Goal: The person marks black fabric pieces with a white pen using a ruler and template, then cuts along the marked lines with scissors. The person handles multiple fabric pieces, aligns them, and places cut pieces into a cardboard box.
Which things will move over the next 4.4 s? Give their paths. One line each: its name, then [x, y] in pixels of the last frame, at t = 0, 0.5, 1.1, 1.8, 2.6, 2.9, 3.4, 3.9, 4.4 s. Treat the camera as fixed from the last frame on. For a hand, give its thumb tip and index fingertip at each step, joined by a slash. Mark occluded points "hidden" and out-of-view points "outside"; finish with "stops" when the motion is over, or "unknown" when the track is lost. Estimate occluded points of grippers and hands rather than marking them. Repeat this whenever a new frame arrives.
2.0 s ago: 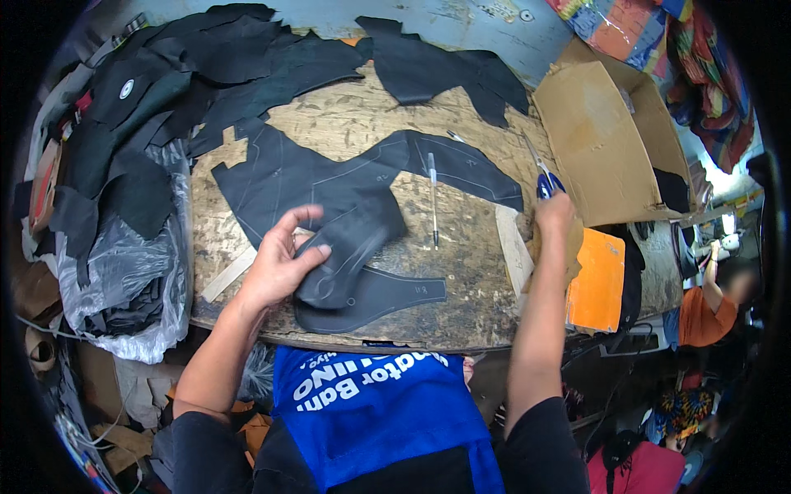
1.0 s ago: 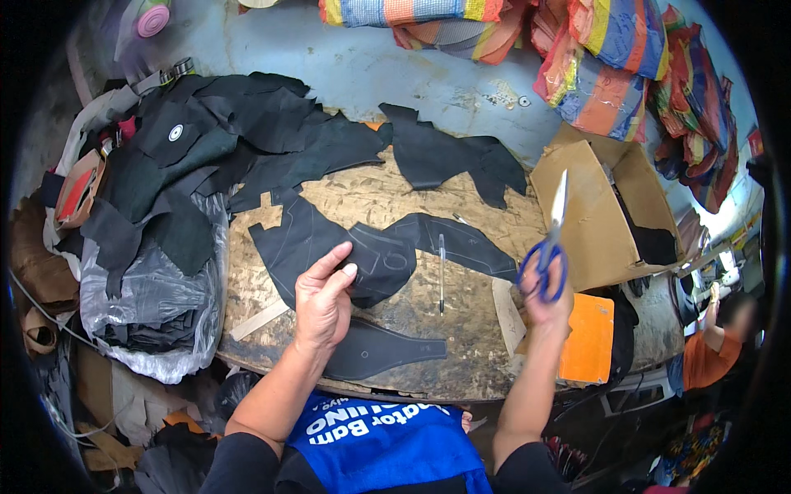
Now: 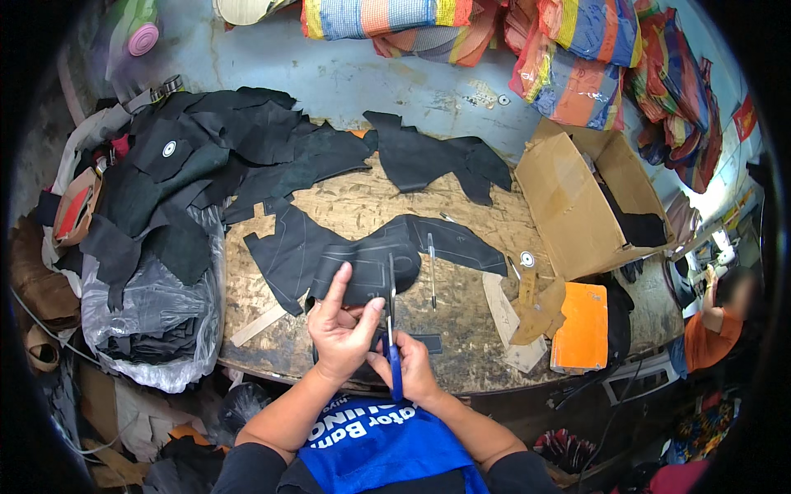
blue-handled scissors: [392, 331] [395, 343] [392, 352] [400, 348] [421, 332] [418, 349] [412, 352] [407, 340] [397, 346]
small marked black fabric piece: [368, 268] [337, 250] [350, 256] [371, 281] [388, 309] [350, 323] [350, 326] [384, 298] [348, 250]
left hand: [377, 306]/[347, 263] [349, 283]/[325, 227] [368, 310]/[338, 232] [378, 319]/[366, 260] [385, 347]/[391, 312] [341, 336]/[366, 305] [339, 335]/[371, 306] [368, 283]/[371, 265] [363, 274]/[349, 227]
right hand: [371, 356]/[380, 347] [376, 390]/[384, 355] [366, 378]/[385, 364] [374, 363]/[382, 355] [394, 352]/[404, 355] [417, 408]/[404, 363] [395, 380]/[413, 382] [385, 360]/[398, 368] [378, 390]/[387, 371]

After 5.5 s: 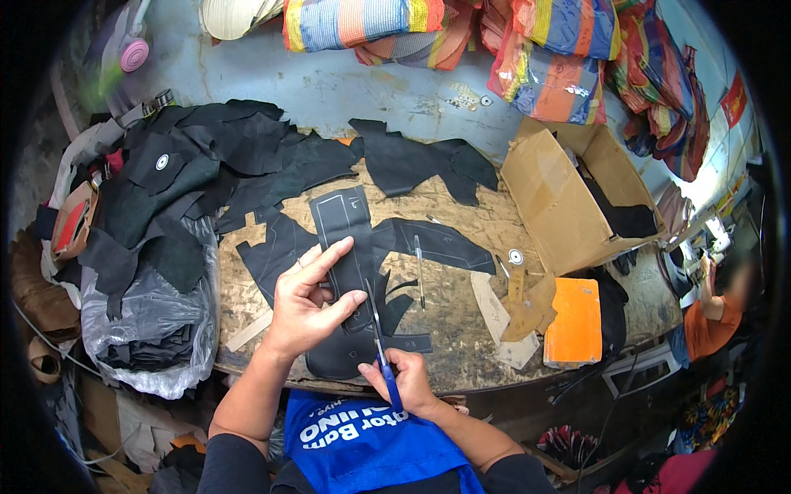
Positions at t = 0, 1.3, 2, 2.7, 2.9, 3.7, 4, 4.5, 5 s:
blue-handled scissors: [379, 342] hidden [464, 309] stops
small marked black fabric piece: [350, 253] [556, 359] [385, 320] hidden hidden hidden hidden hidden hidden
curved beige cardboard template: [492, 312] [492, 312] [492, 312] [492, 312] [492, 312] [492, 312] [492, 312] [505, 288] [510, 269]
left hand: [358, 297]/[349, 238] [506, 412]/[543, 381] [390, 324]/[361, 287] [306, 336]/[300, 326] [313, 332]/[307, 322] [327, 199]/[295, 167] [352, 351]/[347, 308] [353, 358]/[342, 324] [259, 346]/[246, 340]
right hand: [357, 369]/[376, 371] [493, 386]/[488, 385] [415, 339]/[422, 323] [511, 316]/[513, 312] [460, 424]/[464, 427] [457, 416]/[466, 424] [480, 346]/[482, 346] [495, 297]/[512, 290] [484, 288]/[498, 281]

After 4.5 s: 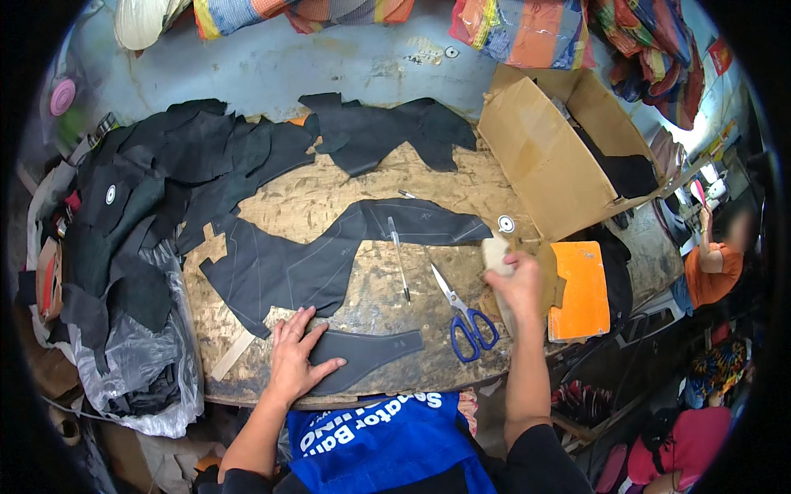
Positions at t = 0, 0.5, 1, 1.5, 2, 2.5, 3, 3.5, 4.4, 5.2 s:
large irregular marked black fabric: [307, 264] [307, 264] [307, 264] [298, 258] [222, 255] [239, 251] [324, 264] [298, 250] [331, 321] [283, 336]
clear marking pen: [399, 258] [399, 258] [399, 258] [399, 258] [413, 211] [373, 211] [446, 248] [504, 184] [442, 269] [452, 285]
small brown cardboard template: hidden hidden hidden hidden [348, 229] [364, 229] [447, 229] [494, 172] [419, 289] [319, 312]
straight beige cardboard strip: [234, 354] [242, 351] [401, 330] [518, 264] stops
curved beige cardboard template: [498, 262] [502, 244] [504, 301] stops
left hand: [343, 364]/[324, 328] [246, 365]/[232, 362] [368, 348]/[350, 333] [342, 235]/[347, 208] [181, 237]/[191, 232] [201, 224]/[202, 215] [252, 273]/[208, 262] [234, 273]/[226, 253] [262, 357]/[233, 320] [328, 339]/[309, 305]
right hand: [488, 272]/[506, 262] [474, 266]/[489, 256] [400, 351]/[395, 336] [436, 273]/[447, 256] [404, 236]/[409, 240] [364, 240]/[380, 230] [447, 224]/[439, 223] [496, 163]/[492, 162] [428, 287]/[429, 270] [472, 254]/[449, 268]

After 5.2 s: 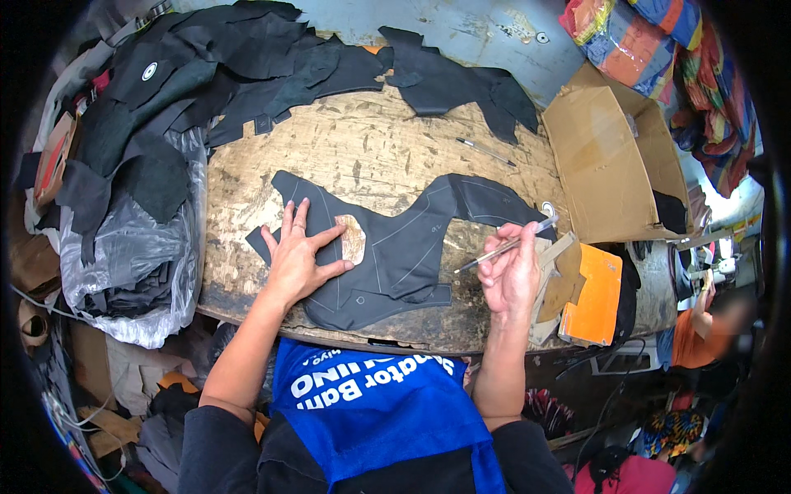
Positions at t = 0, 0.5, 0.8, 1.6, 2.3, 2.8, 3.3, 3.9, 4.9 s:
clear marking pen: [507, 246] [403, 231] [385, 235] [363, 193] [363, 279] [424, 232] [406, 236] [414, 239] [412, 233]
small brown cardboard template: [351, 240] [351, 239] [351, 238] [350, 248] [350, 239] [342, 242] [303, 252] [304, 252] [350, 242]
left hand: [350, 271]/[339, 230] [350, 278]/[339, 230] [351, 298]/[339, 229] [352, 269]/[347, 236] [349, 265]/[344, 235] [339, 266]/[334, 233] [302, 278]/[298, 244] [301, 278]/[297, 245] [348, 270]/[345, 235]
right hand: [526, 224]/[501, 230] [366, 242]/[369, 236] [354, 255]/[358, 255] [340, 209]/[344, 207] [360, 269]/[363, 264] [389, 225]/[388, 223] [368, 239]/[373, 238] [376, 236]/[378, 236] [374, 229]/[376, 223]

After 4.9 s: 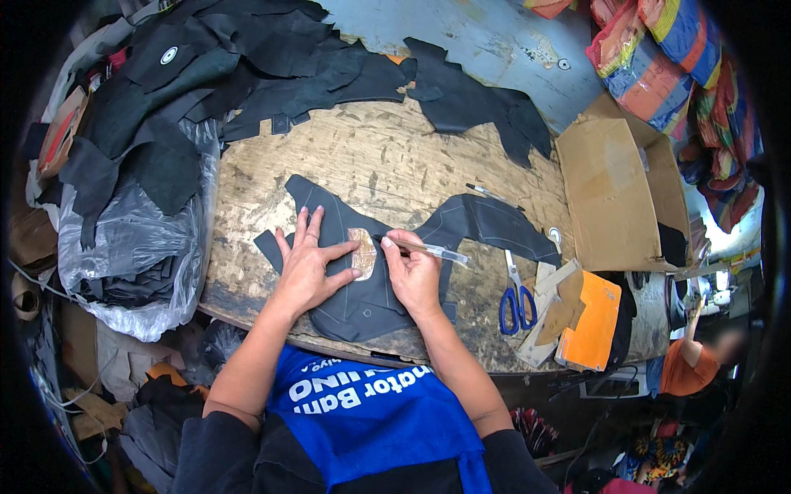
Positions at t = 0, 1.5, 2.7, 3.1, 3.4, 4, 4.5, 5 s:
large irregular marked black fabric: [377, 257] [377, 257] [380, 254] [349, 183] stops
paddle-shaped black fabric piece: [367, 316] [367, 316] [367, 316] [367, 316] [367, 316] [381, 312] [399, 326] [376, 293]
clear marking pen: [423, 249] [421, 256] [459, 285] [459, 274] [455, 294] [453, 318] [512, 341] [455, 320]
small brown cardboard template: [362, 253] [338, 254] [329, 232] [290, 156] stops
left hand: [356, 280]/[355, 245] [335, 283]/[331, 250] [319, 247]/[320, 225] [277, 163]/[272, 135] [280, 166]/[270, 157] [335, 290]/[325, 280] [320, 277]/[320, 272] [281, 160]/[257, 152]
right hand: [385, 242]/[387, 236] [381, 256]/[382, 254] [454, 256]/[459, 244] [439, 250]/[436, 238] [428, 271]/[431, 260] [422, 298]/[422, 293] [463, 314]/[477, 297] [434, 295]/[445, 285]

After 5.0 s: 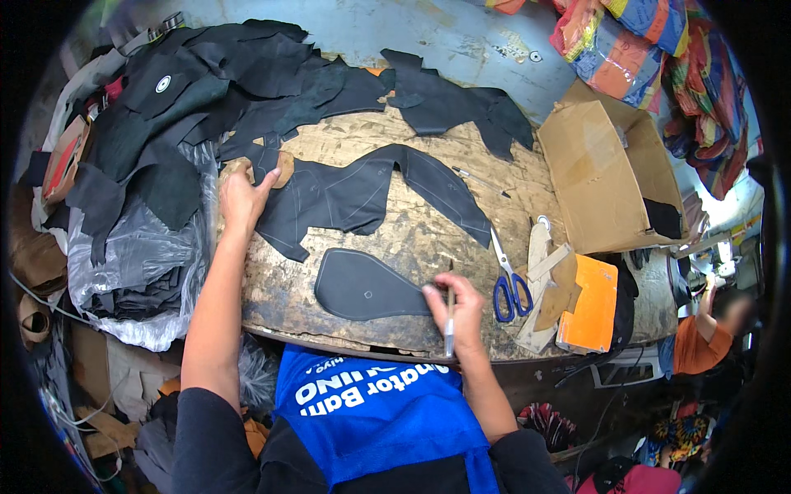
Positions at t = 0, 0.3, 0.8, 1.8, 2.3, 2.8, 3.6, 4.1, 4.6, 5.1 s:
large irregular marked black fabric: [334, 194] [334, 194] [334, 194] [335, 192] [347, 195] [326, 207] [306, 228] [309, 233] [307, 222] [450, 74]
clear marking pen: [450, 311] [439, 314] [441, 314] [379, 216] [475, 248] [377, 309] [398, 288] [412, 294] [418, 292] [451, 289]
small brown cardboard template: [283, 169] [278, 159] [332, 246] [354, 285] [354, 285] [356, 278] [340, 257] [350, 257] [361, 250] [419, 259]
left hand: [274, 175]/[252, 169] [280, 180]/[262, 175] [347, 290]/[341, 273] [279, 198]/[265, 190] [280, 219]/[287, 178] [269, 226]/[270, 192] [245, 254]/[283, 231] [235, 255]/[278, 230] [237, 235]/[279, 214] outside/[427, 5]
right hand: [427, 288]/[437, 278] [415, 299]/[428, 286] [423, 295]/[429, 285] [371, 207]/[389, 200] [433, 217]/[459, 217] [357, 298]/[378, 278] [346, 281]/[367, 266] [356, 283]/[380, 270] [367, 273]/[391, 258] [422, 276]/[432, 268]

